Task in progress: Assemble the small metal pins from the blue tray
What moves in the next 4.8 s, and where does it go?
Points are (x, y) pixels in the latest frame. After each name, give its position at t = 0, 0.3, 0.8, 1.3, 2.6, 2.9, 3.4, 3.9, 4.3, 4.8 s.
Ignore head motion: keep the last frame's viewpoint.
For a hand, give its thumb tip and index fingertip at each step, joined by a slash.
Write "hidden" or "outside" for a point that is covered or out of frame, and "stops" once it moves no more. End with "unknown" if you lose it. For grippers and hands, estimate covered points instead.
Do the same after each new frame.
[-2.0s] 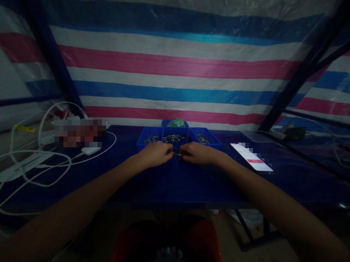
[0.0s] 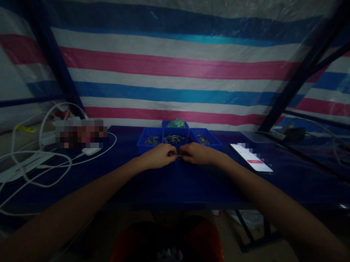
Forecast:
left hand: (176, 157)/(176, 159) (177, 156)/(176, 158) (176, 155)/(176, 158) (176, 157)/(175, 159) (172, 155)/(171, 156) (172, 153)/(170, 154) (173, 152)/(170, 154) (173, 157)/(171, 156) (172, 159)/(169, 160) (171, 159)/(166, 162)
right hand: (184, 158)/(183, 158) (184, 158)/(183, 158) (184, 158)/(183, 159) (184, 158)/(183, 158) (181, 157)/(182, 157) (181, 154)/(183, 157) (181, 154)/(182, 154) (203, 129)/(205, 132) (185, 144)/(182, 143) (178, 151)/(176, 152)

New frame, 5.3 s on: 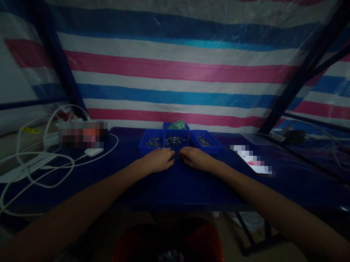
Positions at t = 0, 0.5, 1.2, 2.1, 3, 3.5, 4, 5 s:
left hand: (173, 160)/(171, 160) (177, 164)/(174, 164) (178, 157)/(178, 157) (177, 162)/(173, 160) (179, 159)/(179, 160) (176, 161)/(175, 161) stops

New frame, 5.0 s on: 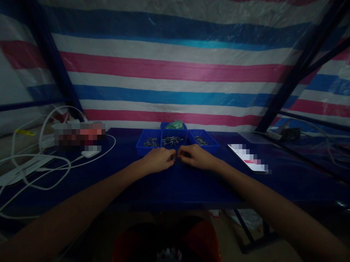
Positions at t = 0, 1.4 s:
left hand: (173, 161)/(172, 160) (169, 147)/(169, 146)
right hand: (181, 158)/(179, 158) (173, 162)/(168, 154)

